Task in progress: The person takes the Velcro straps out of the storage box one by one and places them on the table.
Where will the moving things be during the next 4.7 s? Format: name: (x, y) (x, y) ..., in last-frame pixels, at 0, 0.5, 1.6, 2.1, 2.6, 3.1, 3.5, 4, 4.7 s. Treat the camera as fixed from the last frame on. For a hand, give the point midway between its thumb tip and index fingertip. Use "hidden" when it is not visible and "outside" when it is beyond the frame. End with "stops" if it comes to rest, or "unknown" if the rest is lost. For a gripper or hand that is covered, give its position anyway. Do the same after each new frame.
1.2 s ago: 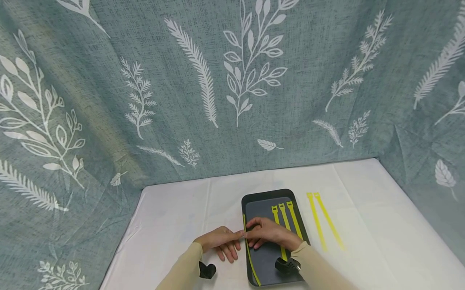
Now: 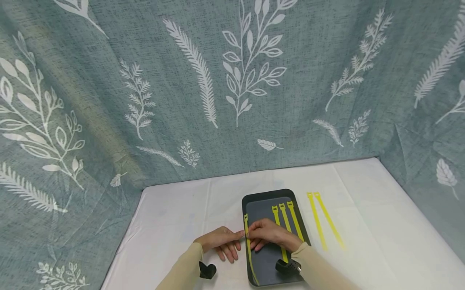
yellow Velcro strap: (249, 251) (250, 243) (265, 205) (277, 192) (300, 183) (322, 184) (330, 190) (337, 203) (337, 216)
right hand: (237, 234) (237, 225) (250, 190) (262, 177) (284, 168) (304, 167) (310, 173) (316, 188) (318, 201)

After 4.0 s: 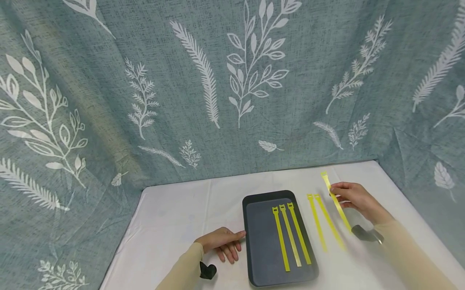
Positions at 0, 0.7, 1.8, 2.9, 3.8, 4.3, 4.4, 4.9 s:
yellow Velcro strap: (337, 204) (337, 216) stops
right hand: (317, 189) (318, 202) (320, 204) (318, 198) (286, 183) (273, 193) (272, 195) (267, 202)

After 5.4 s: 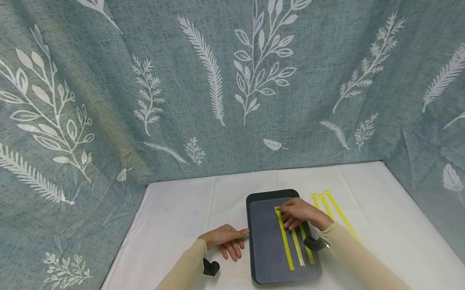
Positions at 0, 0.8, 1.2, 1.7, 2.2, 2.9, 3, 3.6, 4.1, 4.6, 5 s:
yellow Velcro strap: (285, 238) (284, 239) (281, 243) (273, 251) (264, 255) (258, 259) stops
right hand: (268, 207) (265, 218) (261, 222) (254, 226) (246, 229) (241, 230) stops

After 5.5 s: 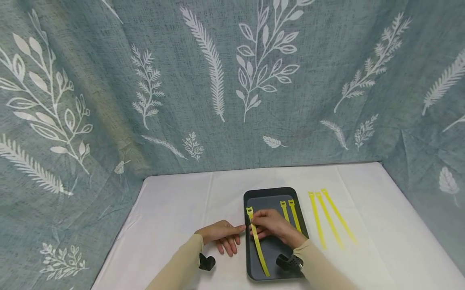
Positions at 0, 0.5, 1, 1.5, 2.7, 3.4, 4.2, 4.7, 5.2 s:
yellow Velcro strap: (257, 242) (258, 226) (277, 208) (311, 203) (356, 209) (350, 215) stops
right hand: (240, 218) (244, 207) (263, 187) (295, 181) (333, 188) (329, 195) stops

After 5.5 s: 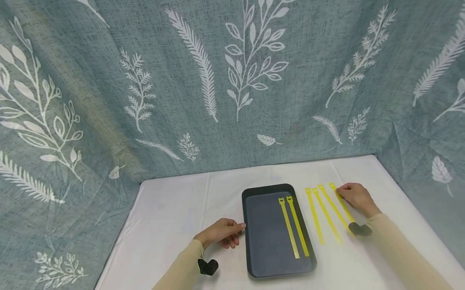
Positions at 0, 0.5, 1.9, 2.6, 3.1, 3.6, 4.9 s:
yellow Velcro strap: (288, 227) (288, 227) (288, 227) (289, 229) (290, 229) (284, 232) (283, 237)
right hand: (326, 191) (320, 187) (273, 203) (273, 210) (273, 213) (268, 216) (266, 220)

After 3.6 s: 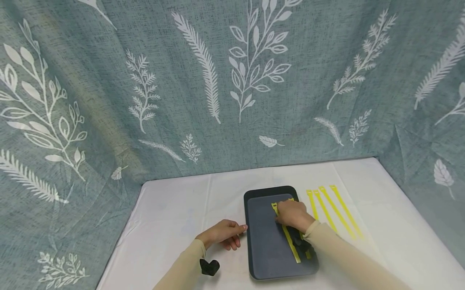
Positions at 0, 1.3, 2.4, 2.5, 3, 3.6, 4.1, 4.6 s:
yellow Velcro strap: (286, 233) (285, 237) (286, 235) (284, 235) (279, 224) (278, 218) (277, 214) (289, 197)
right hand: (269, 217) (268, 220) (268, 218) (268, 218) (264, 206) (259, 201) (259, 196) (273, 181)

